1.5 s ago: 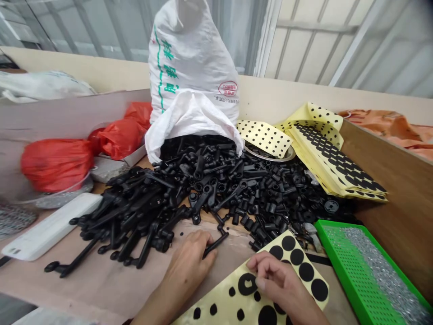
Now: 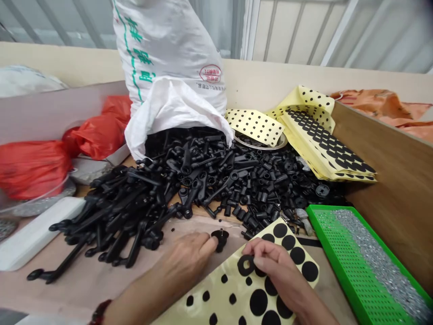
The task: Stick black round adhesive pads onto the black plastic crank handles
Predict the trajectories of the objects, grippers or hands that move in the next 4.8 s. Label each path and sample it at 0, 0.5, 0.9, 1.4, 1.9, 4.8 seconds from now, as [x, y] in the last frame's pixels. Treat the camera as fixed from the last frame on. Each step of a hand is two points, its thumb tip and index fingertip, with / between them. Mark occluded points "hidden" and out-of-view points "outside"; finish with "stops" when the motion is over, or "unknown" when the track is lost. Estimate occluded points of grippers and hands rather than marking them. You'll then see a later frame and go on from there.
black plastic crank handle: [216, 240] [226, 256] [229, 260] [229, 263] [229, 265] hidden
left hand: [201, 251]/[210, 255] [226, 263]/[236, 249] [228, 267]/[240, 246] [228, 267]/[241, 256] [230, 268]/[242, 251] [200, 203]/[205, 197]

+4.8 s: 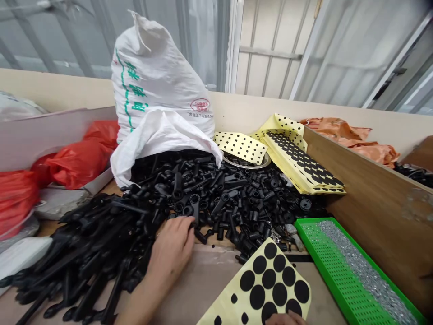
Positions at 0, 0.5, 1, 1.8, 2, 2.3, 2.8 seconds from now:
black plastic crank handle: [198, 233] [171, 248] [165, 257] [211, 295] [208, 304] [216, 307] [219, 314]
black round adhesive pad: [269, 312] [270, 311] [270, 311] [252, 310] [245, 306] [238, 308] [237, 307]
left hand: [194, 229]/[199, 221] [186, 264]/[192, 247] [164, 263]/[168, 247] [204, 308]/[217, 306] [204, 312]/[216, 290] [218, 324]/[231, 295] outside/[236, 289]

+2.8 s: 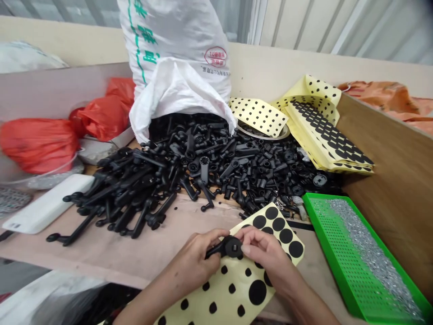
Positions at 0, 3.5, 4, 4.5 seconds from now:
black plastic crank handle: hidden [198, 204] [205, 206] [199, 236]
left hand: [213, 260]/[234, 235] [187, 201]/[186, 199] [209, 210]/[209, 191] [210, 227]/[207, 213]

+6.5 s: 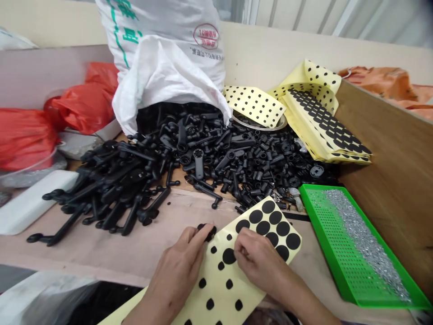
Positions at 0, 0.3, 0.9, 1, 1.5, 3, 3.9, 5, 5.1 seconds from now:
yellow backing sheet with black pads: [216, 275] [207, 278] [200, 285] [199, 286] [194, 289] stops
black plastic crank handle: [206, 233] [213, 232] [215, 234] [212, 234] [195, 242] [218, 244] [218, 236] [219, 243] [218, 240]
black round adhesive pad: [230, 256] [230, 256] [230, 259] [229, 260] [229, 263] [239, 252] [239, 283] [231, 248] [225, 242]
left hand: [201, 244]/[212, 225] [217, 250]/[225, 227] [218, 255]/[228, 229] [214, 252]/[225, 226] [198, 245]/[202, 224] [218, 251]/[223, 231] [217, 261]/[227, 229] [216, 251]/[229, 228] [217, 246]/[227, 227]
right hand: [243, 249]/[241, 258] [241, 250]/[241, 259] [239, 260]/[239, 268] [239, 264]/[240, 273] [242, 262]/[241, 271] [248, 251]/[252, 258] [250, 278]/[255, 286] [234, 263]/[235, 271] [233, 281]/[229, 290]

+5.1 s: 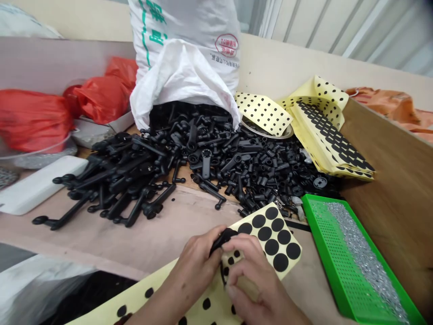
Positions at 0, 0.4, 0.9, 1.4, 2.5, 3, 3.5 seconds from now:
black plastic crank handle: [221, 241] [225, 249] [224, 253] [220, 256] [211, 251] [200, 275] [199, 280]
black round adhesive pad: [229, 244] [236, 248] [235, 249] [231, 251] [224, 250] [209, 275] hidden
left hand: [220, 247]/[230, 229] [223, 247]/[235, 236] [223, 240]/[235, 241] [224, 243]/[238, 251] [220, 250]/[222, 242] [199, 278]/[206, 265] [199, 301]/[217, 283]
right hand: [235, 282]/[232, 290] [245, 250]/[250, 257] [243, 251]/[248, 256] [241, 253]/[245, 258] [240, 245]/[231, 247] [218, 274]/[203, 265] [275, 273]/[270, 273]

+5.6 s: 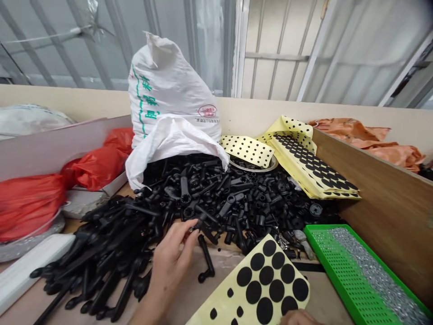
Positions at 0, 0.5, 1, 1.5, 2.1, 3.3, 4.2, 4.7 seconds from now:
yellow backing sheet with black pads: [254, 291] [254, 291] [249, 303] outside stops
black plastic crank handle: [206, 231] [214, 250] [223, 258] outside [243, 318] [236, 311] [223, 321] hidden
black round adhesive pad: hidden hidden outside [263, 306] [258, 311] [249, 305] [237, 316] hidden
left hand: [194, 233]/[196, 222] [208, 263]/[213, 248] [223, 247]/[226, 244] [261, 318]/[258, 300] [254, 320]/[258, 295] [241, 313]/[252, 292] [234, 313]/[237, 309] unknown

